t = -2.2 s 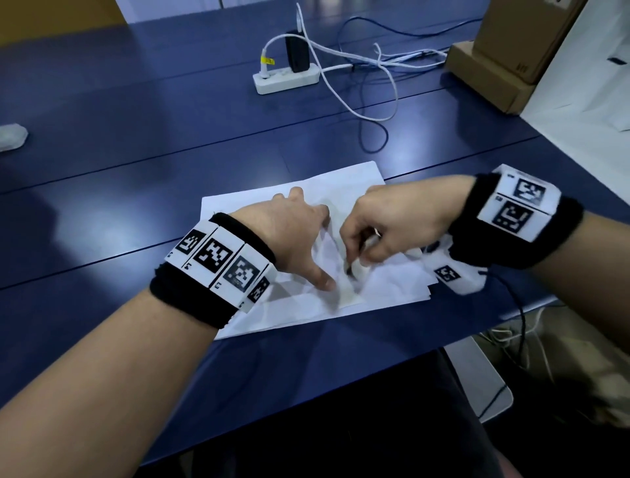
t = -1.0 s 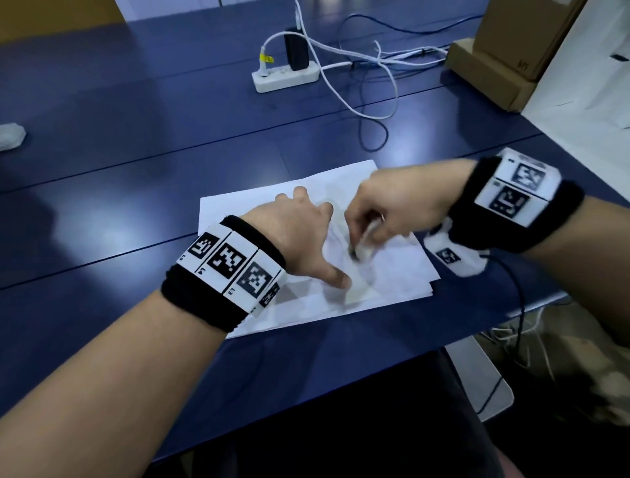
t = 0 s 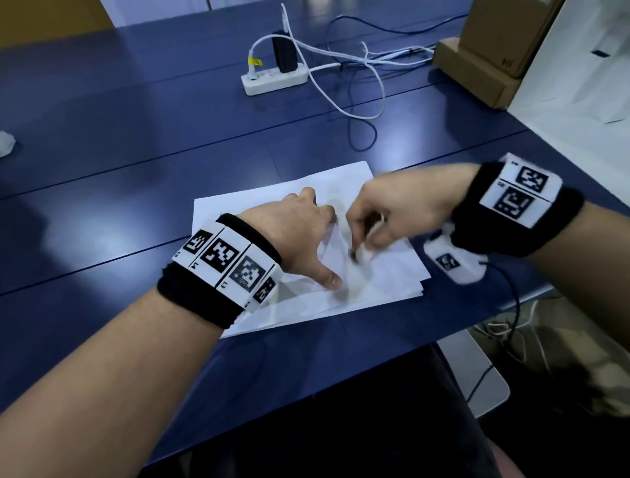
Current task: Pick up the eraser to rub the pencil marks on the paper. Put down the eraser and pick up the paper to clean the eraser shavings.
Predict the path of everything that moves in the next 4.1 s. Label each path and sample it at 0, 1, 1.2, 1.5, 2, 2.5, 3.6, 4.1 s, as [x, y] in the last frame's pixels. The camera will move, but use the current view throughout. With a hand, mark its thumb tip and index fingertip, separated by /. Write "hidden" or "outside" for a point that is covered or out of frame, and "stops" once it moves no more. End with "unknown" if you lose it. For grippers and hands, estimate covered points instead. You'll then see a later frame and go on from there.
white eraser: [365, 250] [363, 214] [369, 262] [363, 224] [372, 256] [378, 246] hidden hidden
white paper sheets: [319, 247] [319, 247] [319, 247] [319, 247] [319, 247] [319, 247] [297, 268] [312, 268]
left hand: [342, 287]/[327, 225] [344, 289]/[334, 225] [343, 289]/[336, 230] [342, 288]/[334, 225] [342, 289]/[337, 224] [343, 290]/[336, 219] [267, 263]/[225, 275] [257, 273]/[205, 285]
right hand: [366, 245]/[359, 243] [359, 220]/[355, 217] [372, 257]/[364, 260] [365, 223]/[359, 222] [372, 257]/[367, 257] [374, 250]/[373, 245] [340, 213]/[352, 211] [387, 236]/[389, 224]

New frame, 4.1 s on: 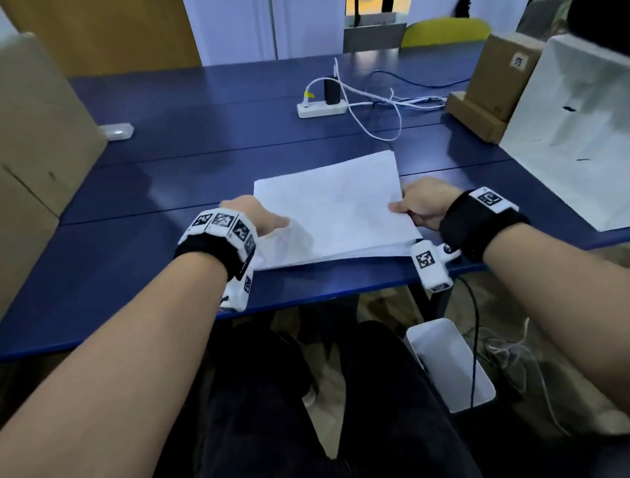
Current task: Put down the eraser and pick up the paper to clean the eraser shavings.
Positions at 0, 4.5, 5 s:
white paper sheets: [333, 212] [412, 340] [411, 340]
left hand: [295, 219]/[259, 223] [385, 348]/[377, 345] [388, 338]/[378, 341]
right hand: [389, 214]/[393, 210] [441, 340]/[450, 350] [446, 352]/[456, 363]

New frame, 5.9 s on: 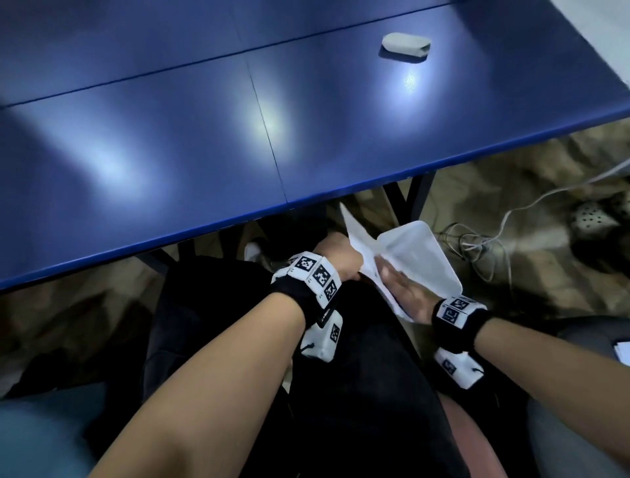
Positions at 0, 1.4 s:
white paper sheets: [372, 264] [339, 283]
left hand: [356, 263]/[353, 263] [253, 293]/[258, 289]
right hand: [374, 281]/[373, 262] [429, 240]/[437, 250]

